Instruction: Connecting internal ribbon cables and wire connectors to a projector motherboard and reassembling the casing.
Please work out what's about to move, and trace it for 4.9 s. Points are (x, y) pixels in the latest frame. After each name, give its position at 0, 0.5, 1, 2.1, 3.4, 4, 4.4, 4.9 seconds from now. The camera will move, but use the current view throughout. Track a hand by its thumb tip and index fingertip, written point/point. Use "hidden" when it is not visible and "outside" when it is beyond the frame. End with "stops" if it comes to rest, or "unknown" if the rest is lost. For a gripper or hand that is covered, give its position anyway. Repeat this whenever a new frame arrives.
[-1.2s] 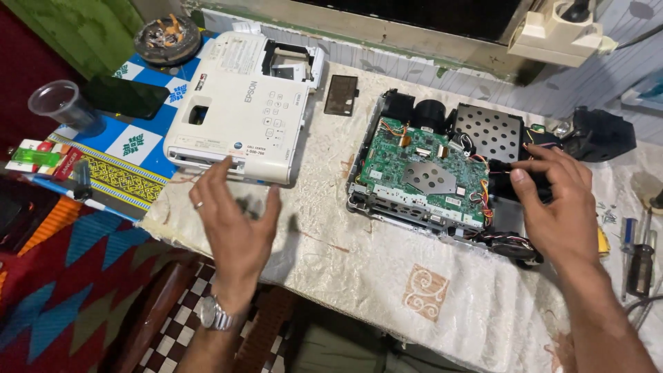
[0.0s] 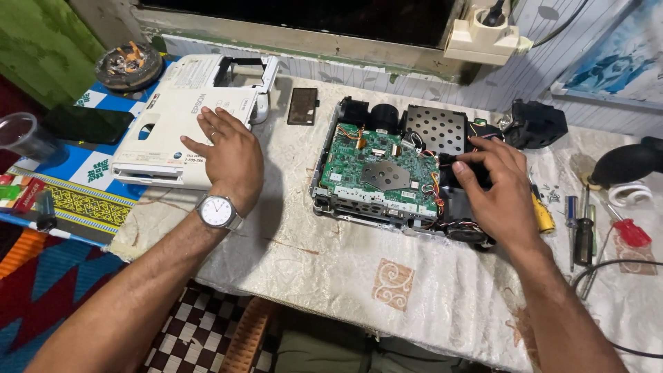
white Epson projector top cover: (197, 120) (181, 116) (167, 106) (373, 90) (420, 74) (419, 86) (414, 91) (420, 102)
left hand: (233, 143)/(219, 113) (215, 133)/(201, 105) (193, 116)/(181, 105) (280, 133)/(321, 123) (342, 124)/(358, 73) (330, 166)/(335, 157) (322, 162)/(322, 166) (328, 165)/(326, 155)
right hand: (457, 166)/(459, 161) (458, 167)/(460, 162) (457, 167)/(460, 162) (474, 154)/(574, 85) (499, 131)/(496, 103) (483, 137)/(486, 112) (479, 144)/(481, 119) (482, 157)/(486, 130)

